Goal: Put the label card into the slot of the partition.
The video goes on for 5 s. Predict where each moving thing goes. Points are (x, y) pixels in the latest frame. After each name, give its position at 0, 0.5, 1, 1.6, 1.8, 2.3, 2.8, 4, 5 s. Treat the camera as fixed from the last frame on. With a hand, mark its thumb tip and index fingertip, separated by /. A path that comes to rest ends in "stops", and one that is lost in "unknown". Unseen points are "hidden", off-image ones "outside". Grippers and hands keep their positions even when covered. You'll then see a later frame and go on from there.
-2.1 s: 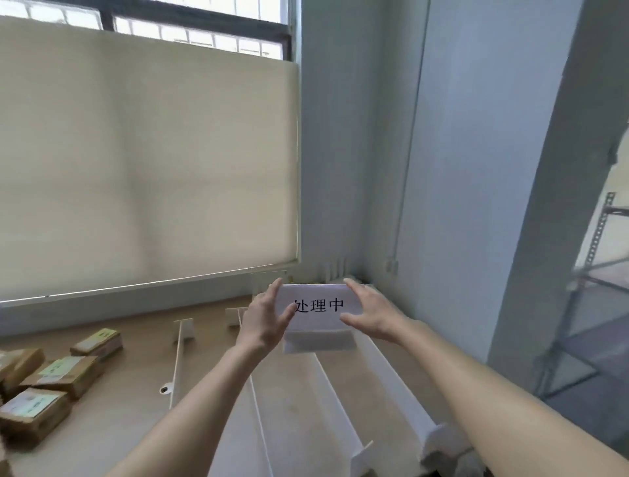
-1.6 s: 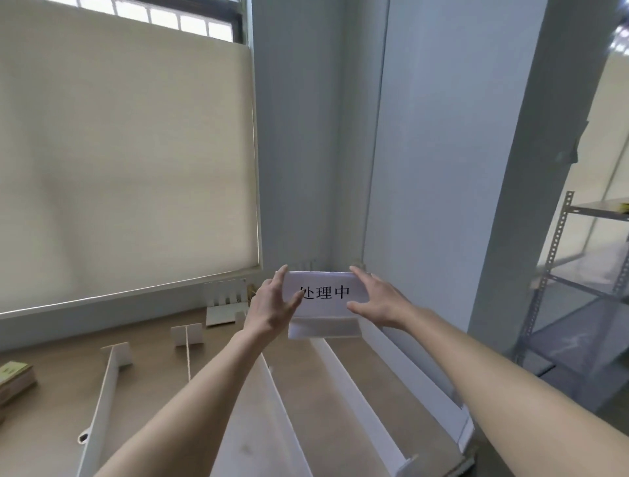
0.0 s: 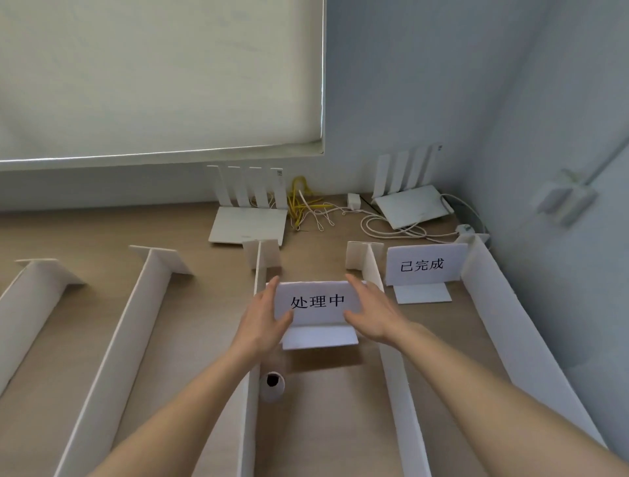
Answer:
white label card 处理中: (318, 311) (316, 284) (317, 285) (313, 291) stops
left hand: (292, 308)/(274, 274) (295, 280)/(279, 253) (292, 279)/(275, 248) outside unknown
right hand: (346, 310)/(348, 272) (339, 283)/(341, 250) (343, 285)/(344, 247) (37, 301)/(58, 203) unknown

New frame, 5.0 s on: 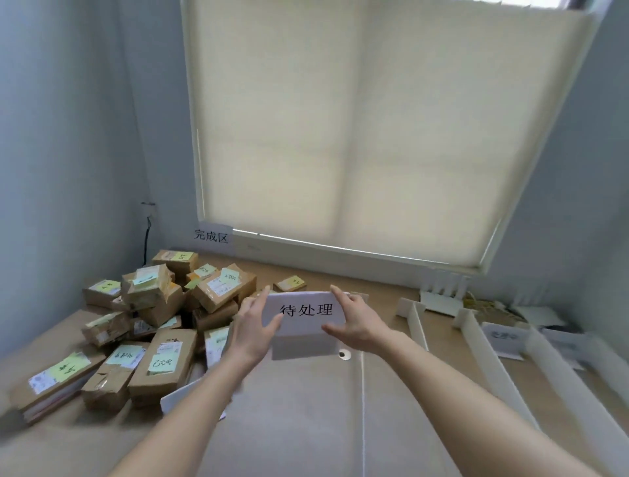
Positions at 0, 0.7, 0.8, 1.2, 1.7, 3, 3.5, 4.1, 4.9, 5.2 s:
white label card 待处理: (307, 321) outside outside outside (522, 302) (448, 328) stops
left hand: (281, 313)/(265, 285) (623, 289)/(589, 243) outside/(616, 251) outside/(607, 257) (513, 291)/(496, 270) (444, 320)/(432, 307) (445, 319)/(434, 305) (423, 295)/(408, 280) (147, 348)/(101, 314) (110, 359)/(64, 332)
right hand: (323, 325)/(333, 285) outside outside outside (551, 305)/(552, 280) (465, 329)/(465, 313) (471, 328)/(470, 311) (454, 304)/(449, 284) (256, 318)/(244, 270) (216, 323)/(205, 285)

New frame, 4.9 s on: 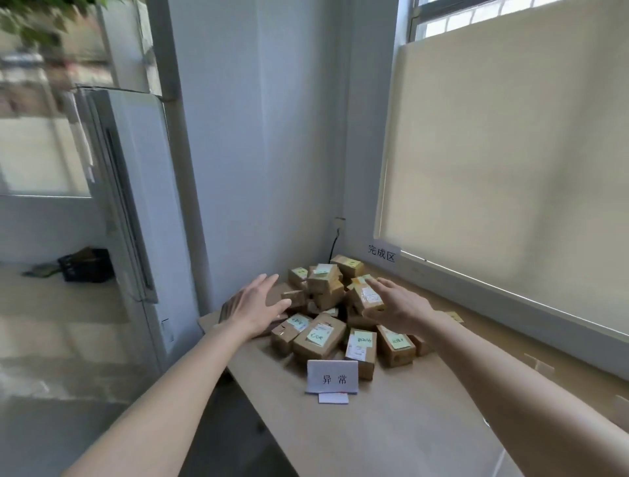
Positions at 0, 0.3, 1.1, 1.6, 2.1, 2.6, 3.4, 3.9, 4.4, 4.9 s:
white label card 异常: (333, 380) (333, 380) (334, 390) (335, 392) (346, 378) (411, 319) outside outside outside (598, 403)
left hand: (290, 299)/(276, 273) (275, 302)/(261, 280) (315, 359)/(308, 345) (320, 370)/(311, 355) (326, 356)/(320, 339) (378, 302)/(372, 277) outside outside outside/(617, 278) (577, 371)/(568, 348)
right hand: (361, 310)/(364, 272) (337, 307)/(339, 278) (348, 368)/(353, 350) (343, 375)/(351, 356) (351, 365)/(363, 343) (416, 321)/(437, 290) outside outside outside (625, 400)/outside

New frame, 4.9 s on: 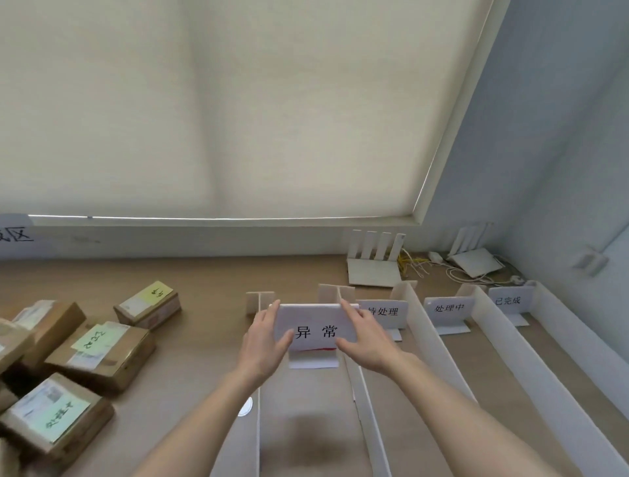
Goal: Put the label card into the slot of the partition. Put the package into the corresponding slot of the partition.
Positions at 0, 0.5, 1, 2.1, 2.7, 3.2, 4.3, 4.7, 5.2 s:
white label card 异常: (314, 332) (302, 337) (302, 321) stops
left hand: (291, 329)/(276, 299) (286, 330)/(277, 310) (289, 318)/(277, 299) (170, 247)/(150, 212) unknown
right hand: (336, 338)/(344, 297) (319, 339)/(323, 310) (316, 321)/(319, 296) (257, 254)/(256, 209) unknown

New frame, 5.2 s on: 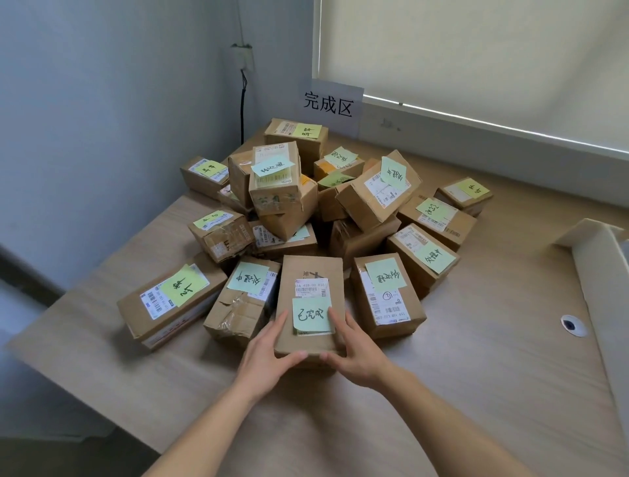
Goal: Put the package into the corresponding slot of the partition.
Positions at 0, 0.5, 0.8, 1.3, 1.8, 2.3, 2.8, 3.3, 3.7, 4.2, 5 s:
cardboard package with green 已完成 note: (312, 307) (349, 263) (512, 166) hidden hidden hidden hidden hidden hidden outside outside
left hand: (306, 353)/(284, 308) (349, 340)/(313, 266) outside/(496, 133) unknown
right hand: (321, 352)/(333, 304) (372, 339)/(390, 260) outside unknown

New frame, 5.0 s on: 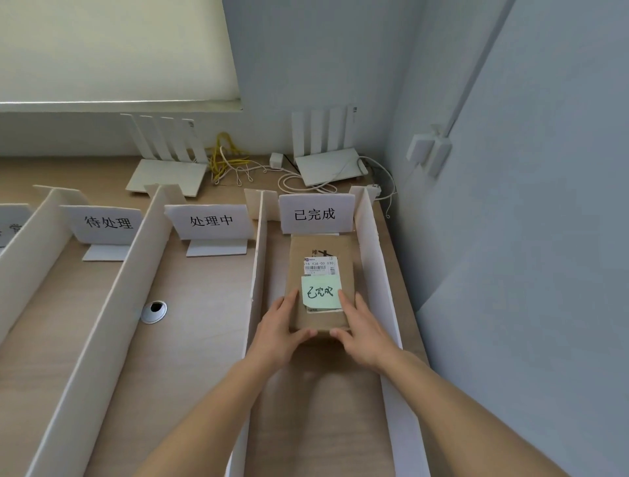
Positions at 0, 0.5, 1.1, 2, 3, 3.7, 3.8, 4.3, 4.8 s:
cardboard package with green 已完成 note: (321, 282) (318, 269) (317, 268) hidden hidden hidden hidden hidden hidden
left hand: (314, 329)/(295, 284) (315, 308)/(292, 268) (316, 309)/(295, 269) unknown
right hand: (331, 328)/(340, 287) (331, 309)/(338, 271) (331, 309)/(338, 271) unknown

